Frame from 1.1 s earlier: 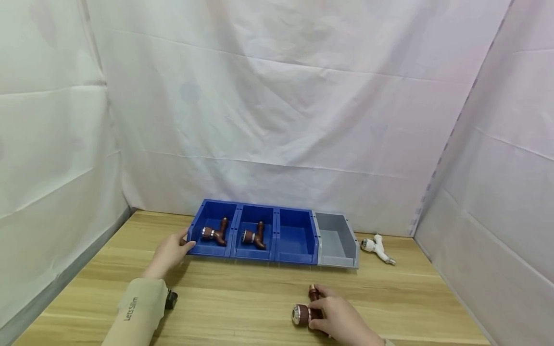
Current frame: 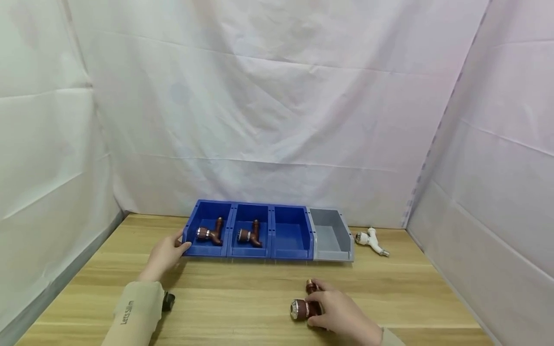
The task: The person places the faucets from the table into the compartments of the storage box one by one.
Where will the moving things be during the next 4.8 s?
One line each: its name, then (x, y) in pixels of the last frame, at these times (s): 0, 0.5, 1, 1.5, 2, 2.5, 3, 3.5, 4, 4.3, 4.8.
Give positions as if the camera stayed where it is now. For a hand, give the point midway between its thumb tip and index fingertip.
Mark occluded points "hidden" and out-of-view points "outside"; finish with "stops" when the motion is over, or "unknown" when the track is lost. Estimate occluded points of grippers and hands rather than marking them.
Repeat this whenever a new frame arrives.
right hand: (306, 317) (312, 323) (316, 322) (317, 321) (316, 318) (314, 317) (308, 313) stops

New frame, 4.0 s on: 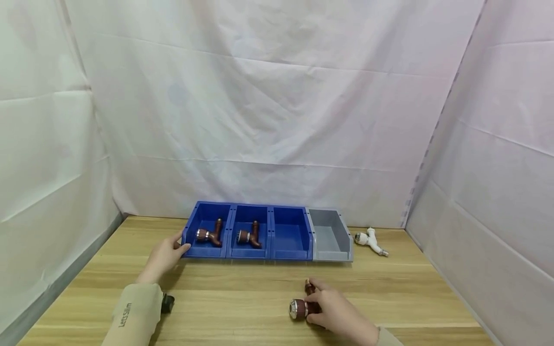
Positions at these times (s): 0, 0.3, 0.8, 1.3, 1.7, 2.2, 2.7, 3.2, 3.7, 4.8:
brown faucet with chrome cap: (306, 307) (306, 307) (306, 307) (307, 299) (309, 293) (308, 288) (306, 282) (304, 277) (301, 271) (300, 265)
right hand: (306, 314) (307, 315) (307, 315) (307, 309) (309, 300) (308, 295) (306, 288) (303, 283) (302, 277) (298, 271)

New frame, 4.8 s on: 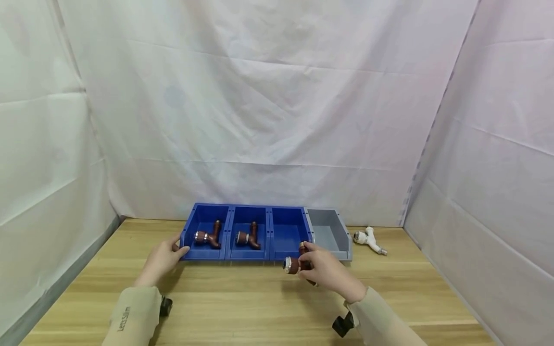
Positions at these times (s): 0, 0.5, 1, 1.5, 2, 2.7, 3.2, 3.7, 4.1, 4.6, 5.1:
brown faucet with chrome cap: (299, 265) (300, 262) (298, 259) (296, 258) (295, 255) (294, 251) (295, 248) (294, 245) (293, 242) (292, 237) (291, 234)
right hand: (298, 271) (297, 268) (296, 267) (295, 266) (292, 262) (292, 256) (293, 254) (291, 251) (291, 249) (289, 244) (289, 242)

